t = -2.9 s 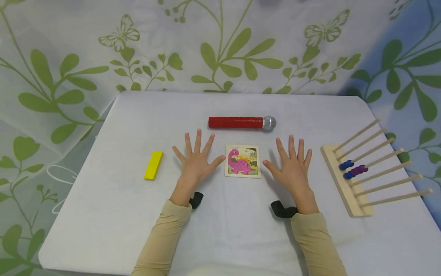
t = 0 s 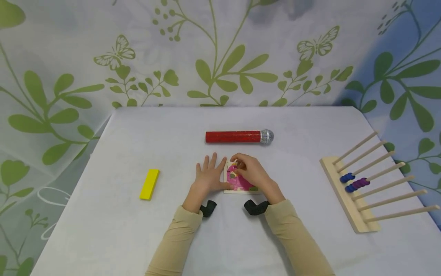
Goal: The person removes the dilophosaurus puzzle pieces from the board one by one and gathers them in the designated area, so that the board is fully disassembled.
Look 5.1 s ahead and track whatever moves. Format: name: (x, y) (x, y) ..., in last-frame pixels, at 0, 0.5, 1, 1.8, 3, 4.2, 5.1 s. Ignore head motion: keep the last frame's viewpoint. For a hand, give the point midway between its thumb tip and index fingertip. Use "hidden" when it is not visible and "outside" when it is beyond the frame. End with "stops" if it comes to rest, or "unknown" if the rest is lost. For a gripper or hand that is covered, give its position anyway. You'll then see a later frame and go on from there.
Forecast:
puzzle piece with pink dinosaur head: (234, 165) (265, 162) hidden hidden (270, 163) stops
cream sky puzzle piece: (241, 166) (241, 166) (241, 166) (241, 166) (277, 158) (284, 163) (284, 163)
right hand: (236, 166) (268, 158) (261, 157) (246, 168) (281, 158) (252, 170) (258, 166)

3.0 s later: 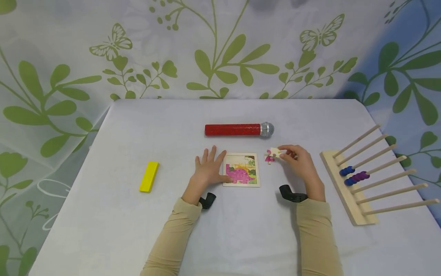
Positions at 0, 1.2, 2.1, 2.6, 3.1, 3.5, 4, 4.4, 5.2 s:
puzzle piece with dark treetop: (250, 160) (250, 160) (252, 161) (297, 159) stops
puzzle piece with pink dinosaur neck: (231, 169) (231, 169) (231, 169) (231, 169) (231, 169) (231, 169) (231, 168) (232, 170) (269, 168)
right hand: (281, 152) (252, 164) (258, 160) (302, 156) (287, 152) (238, 168) (237, 171) (239, 171) (277, 169)

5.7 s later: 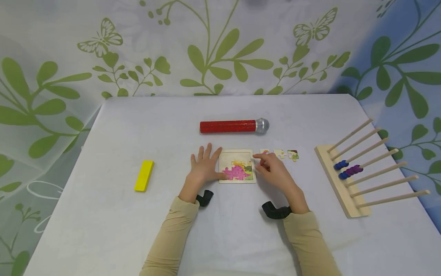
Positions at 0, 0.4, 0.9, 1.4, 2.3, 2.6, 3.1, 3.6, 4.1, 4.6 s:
yellow and pink puzzle piece: (237, 166) (237, 166) (237, 163) (279, 164) stops
yellow and green puzzle piece: (247, 166) (247, 166) (247, 166) (247, 166) (247, 166) (247, 166) (246, 166) (246, 166) (295, 167) hidden
right hand: (258, 163) (239, 166) (241, 164) (283, 165) (253, 168) (251, 169) (252, 168) (253, 167) (302, 167) (290, 162)

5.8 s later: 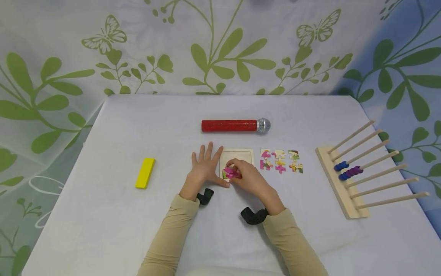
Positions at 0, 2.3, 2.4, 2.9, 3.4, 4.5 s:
puzzle piece with dinosaur front foot: (229, 172) hidden hidden (266, 178) (266, 178) hidden
pink dinosaur belly puzzle piece: hidden (237, 173) (237, 174) (272, 173) (281, 179) (284, 181)
right hand: (231, 174) (244, 175) (244, 175) (279, 174) (288, 177) (250, 175)

